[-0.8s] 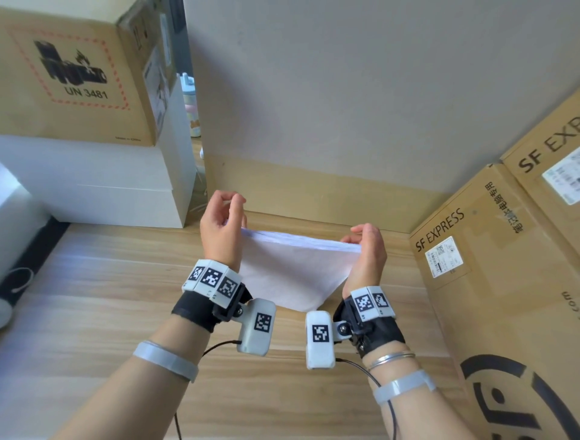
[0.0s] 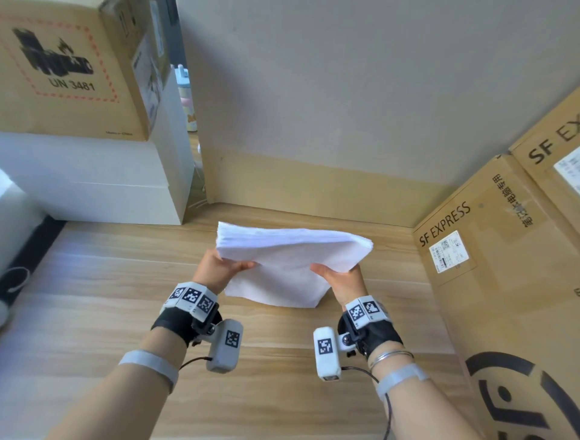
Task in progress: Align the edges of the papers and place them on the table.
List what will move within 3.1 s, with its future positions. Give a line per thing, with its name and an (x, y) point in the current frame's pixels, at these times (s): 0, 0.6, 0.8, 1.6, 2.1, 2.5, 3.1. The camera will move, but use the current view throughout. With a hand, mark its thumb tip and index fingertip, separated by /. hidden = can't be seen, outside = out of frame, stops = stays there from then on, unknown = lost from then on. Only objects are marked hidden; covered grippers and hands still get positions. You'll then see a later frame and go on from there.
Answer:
stack of white paper: (288, 264) (287, 258) (287, 257) (278, 235) (259, 257) (255, 264) (255, 263)
left hand: (256, 263)/(252, 242) (255, 276)/(248, 264) (252, 279)/(247, 273) (246, 269)/(238, 268) (234, 285)/(223, 276) (229, 289)/(216, 280) (213, 284)/(204, 277)
right hand: (310, 267)/(320, 256) (302, 282)/(311, 274) (301, 285)/(309, 276) (295, 269)/(305, 272) (278, 273)/(296, 269) (277, 281)/(291, 276) (294, 277)/(300, 273)

